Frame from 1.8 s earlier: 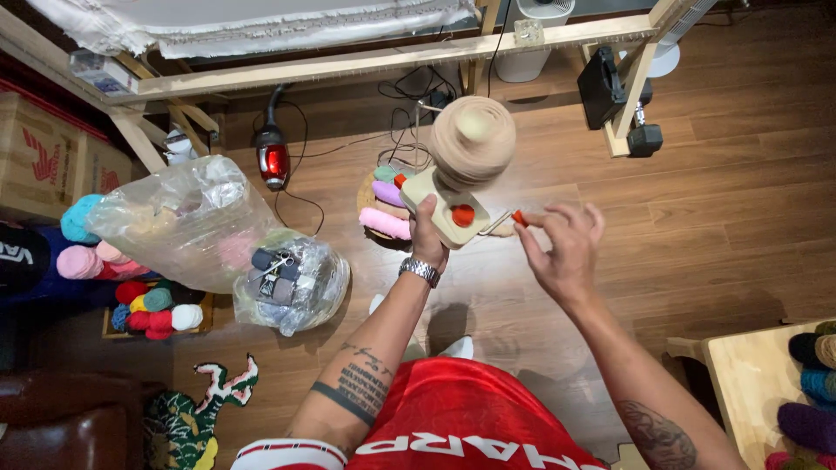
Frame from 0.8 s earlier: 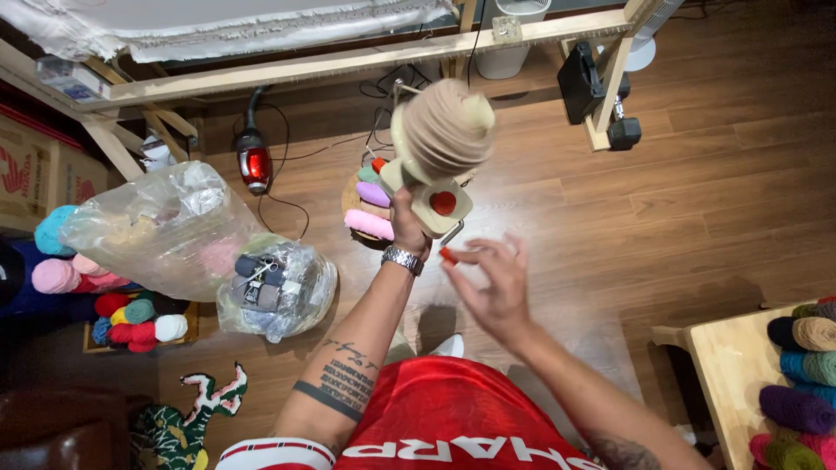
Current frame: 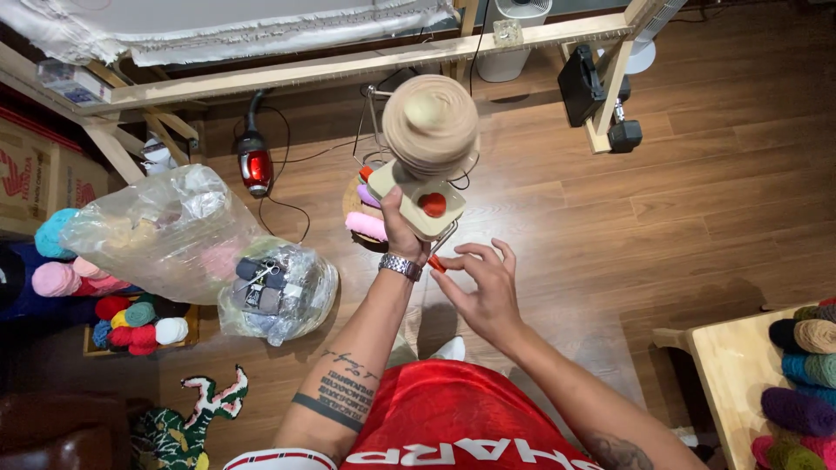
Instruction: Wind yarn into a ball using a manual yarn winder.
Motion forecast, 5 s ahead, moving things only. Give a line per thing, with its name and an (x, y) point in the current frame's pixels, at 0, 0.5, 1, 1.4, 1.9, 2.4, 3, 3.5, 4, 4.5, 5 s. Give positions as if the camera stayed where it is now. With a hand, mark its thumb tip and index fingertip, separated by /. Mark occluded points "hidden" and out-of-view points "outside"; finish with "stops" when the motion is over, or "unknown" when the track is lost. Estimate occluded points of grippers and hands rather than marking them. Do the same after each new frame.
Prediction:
cream and red manual yarn winder: (422, 201) (424, 210) (428, 216) (421, 217) (417, 216) (424, 217) (423, 212) (426, 214) (430, 219) (430, 218) (435, 211)
beige yarn ball: (431, 124) (428, 139) (453, 151) (440, 151) (427, 150) (440, 147) (436, 137) (437, 142) (450, 149) (455, 153) (457, 141)
left hand: (396, 187)/(411, 171) (397, 199)/(403, 181) (407, 203)/(402, 190) (403, 199)/(400, 188) (398, 201)/(400, 189) (410, 203)/(406, 189) (406, 198)/(405, 184) (408, 195)/(405, 179) (414, 202)/(414, 193) (422, 198)/(411, 191) (433, 186)/(412, 198)
right hand: (435, 273)/(440, 265) (481, 234)/(490, 225) (495, 225)/(501, 218) (461, 251)/(468, 243) (432, 284)/(436, 272) (496, 229)/(502, 223) (463, 253)/(466, 245) (442, 284)/(447, 272) (498, 229)/(503, 219) (474, 251)/(478, 237) (458, 267)/(460, 255)

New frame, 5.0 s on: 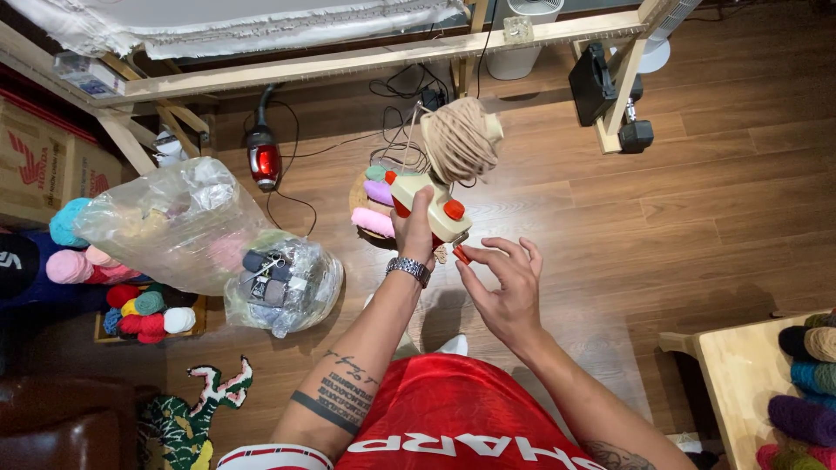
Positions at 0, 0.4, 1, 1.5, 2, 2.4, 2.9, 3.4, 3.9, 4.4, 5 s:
cream and red manual yarn winder: (436, 209) (437, 207) (439, 211) (436, 197) (439, 202) (433, 200) (419, 190) (336, 173) (406, 178) (432, 178) (420, 178)
beige yarn ball: (460, 140) (463, 138) (465, 141) (465, 121) (463, 124) (460, 122) (395, 83) (291, 67) (403, 76) (443, 89) (428, 96)
loose tangle of beige yarn: hidden hidden hidden hidden hidden hidden (435, 246) (524, 246) (465, 266) stops
left hand: (435, 184)/(415, 196) (436, 184)/(415, 198) (436, 188)/(425, 190) (428, 174)/(418, 171) (429, 181)/(421, 175) (422, 180)/(420, 173) (394, 163)/(434, 162) (288, 142)/(352, 143) (377, 144)/(415, 137) (415, 158)/(436, 150) (402, 162)/(415, 159)
right hand: (458, 264)/(461, 252) (453, 271)/(454, 259) (488, 249)/(488, 240) (447, 271)/(449, 258) (511, 221)/(516, 211) (491, 233)/(501, 221) (432, 231)/(438, 191) (527, 243)/(525, 221) (505, 193)/(503, 168) (472, 195)/(482, 174) (472, 228)/(466, 218)

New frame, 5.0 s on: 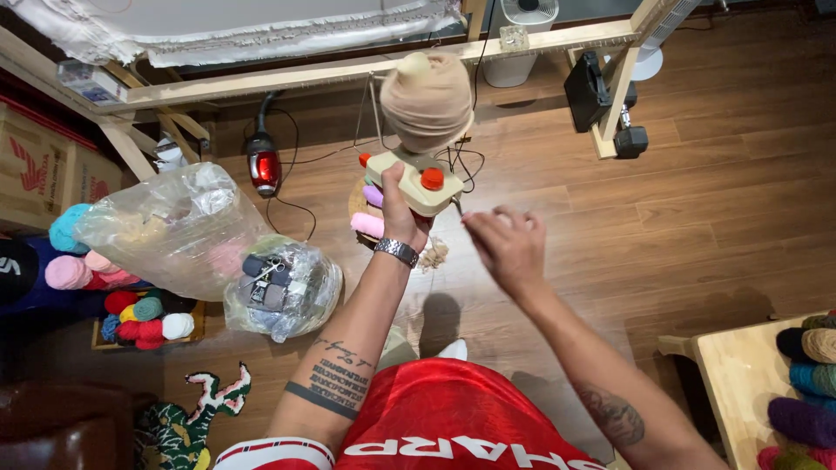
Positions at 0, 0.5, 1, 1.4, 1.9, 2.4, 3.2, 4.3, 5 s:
cream and red manual yarn winder: (419, 180) (430, 192) (426, 199) (429, 201) (424, 204) (430, 200) (432, 198) (433, 211) (432, 212)
beige yarn ball: (427, 99) (454, 121) (437, 126) (456, 132) (434, 128) (458, 132) (463, 132) (461, 139) (455, 146)
left hand: (402, 164)/(415, 161) (414, 172)/(420, 169) (406, 183)/(412, 176) (415, 179)/(414, 169) (408, 188)/(409, 179) (414, 183)/(407, 169) (419, 181)/(413, 168) (423, 194)/(416, 179) (419, 199)/(411, 184)
right hand: (471, 229)/(465, 219) (454, 237)/(452, 228) (487, 230)/(484, 223) (451, 258)/(452, 247) (488, 226)/(492, 219) (439, 272)/(439, 263) (442, 269)/(444, 262) (499, 233)/(503, 223) (480, 248)/(482, 239)

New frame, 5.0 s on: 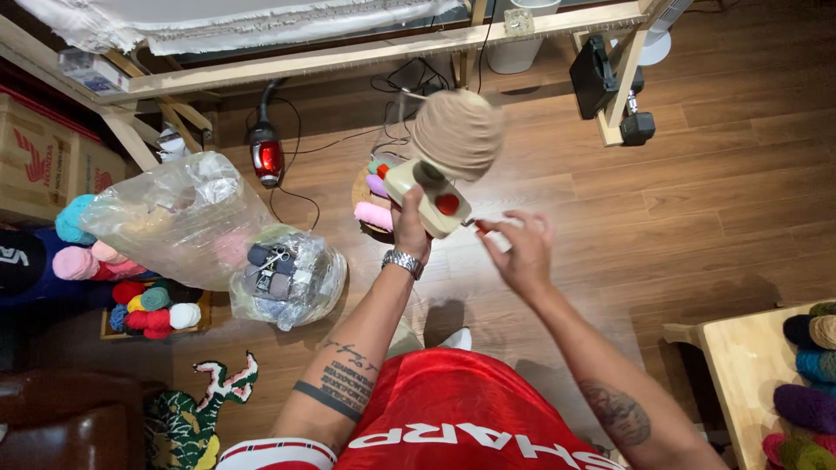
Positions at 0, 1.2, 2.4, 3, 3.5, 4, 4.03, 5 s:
cream and red manual yarn winder: (434, 200) (427, 195) (427, 208) (427, 213) (428, 216) (429, 230) (429, 231) (407, 216)
beige yarn ball: (456, 133) (445, 126) (451, 139) (457, 155) (485, 171) (492, 187) (490, 187) (473, 195)
left hand: (420, 187)/(412, 173) (413, 179)/(406, 167) (417, 191)/(406, 179) (424, 196)/(405, 188) (445, 205)/(402, 194) (450, 218)/(414, 201) (449, 219)/(413, 202) (428, 231)/(387, 167)
right hand: (482, 236)/(483, 226) (441, 261)/(444, 248) (487, 229)/(490, 220) (441, 281)/(444, 270) (492, 246)/(509, 229) (511, 223)/(512, 219) (513, 223)/(513, 219) (502, 175)/(499, 191)

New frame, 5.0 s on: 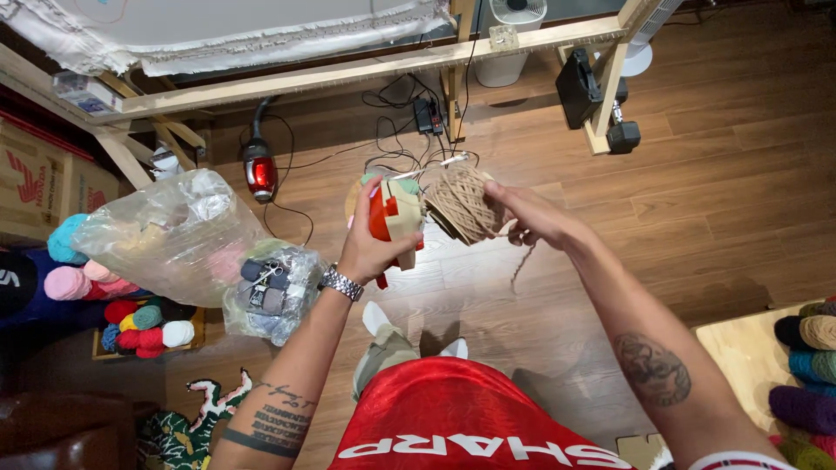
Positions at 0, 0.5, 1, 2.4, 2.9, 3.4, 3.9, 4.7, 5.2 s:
cream and red manual yarn winder: (398, 225) (404, 254) (410, 263) (388, 210) (391, 227) (412, 244) (394, 227) (393, 266) (395, 248)
beige yarn ball: (464, 202) (461, 212) (457, 205) (421, 152) (442, 182) (458, 179) (426, 160) (456, 211) (435, 194)
left hand: (420, 238)/(379, 176) (413, 235)/(409, 228) (404, 234)/(413, 222) (397, 224)/(393, 165) (399, 242)/(415, 183) (408, 233)/(420, 185) (392, 219)/(390, 164) (387, 228)/(421, 205) (379, 211)/(403, 191)
right hand: (491, 182)/(490, 198) (494, 248)/(464, 168) (491, 230)/(475, 199) (505, 176)/(490, 185) (509, 188)/(499, 206) (486, 219)/(479, 214) (498, 163)/(481, 177) (477, 195)/(472, 190) (451, 237)/(448, 245)

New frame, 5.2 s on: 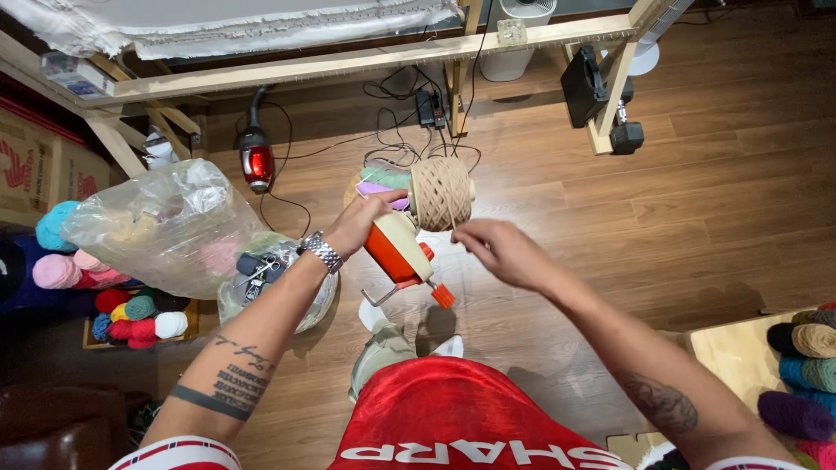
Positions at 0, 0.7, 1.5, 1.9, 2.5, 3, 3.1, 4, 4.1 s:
cream and red manual yarn winder: (400, 248) (404, 249) (412, 252) (410, 238) (417, 227) (433, 230) (434, 233) (441, 240) (442, 240)
beige yarn ball: (441, 193) (451, 202) (448, 203) (440, 174) (443, 166) (441, 153) (440, 151) (451, 158) (451, 157)
left hand: (385, 210)/(409, 190) (392, 208)/(418, 207) (395, 211)/(414, 213) (386, 200)/(417, 200) (387, 209)/(430, 210) (389, 211)/(422, 203) stops
right hand: (458, 238)/(454, 246) (465, 244)/(462, 252) (472, 209)/(473, 213) (468, 197)/(463, 193) (473, 184)/(467, 185) (466, 190)/(460, 180) (467, 190)/(465, 179) (476, 203)/(480, 197) (482, 199)/(482, 194)

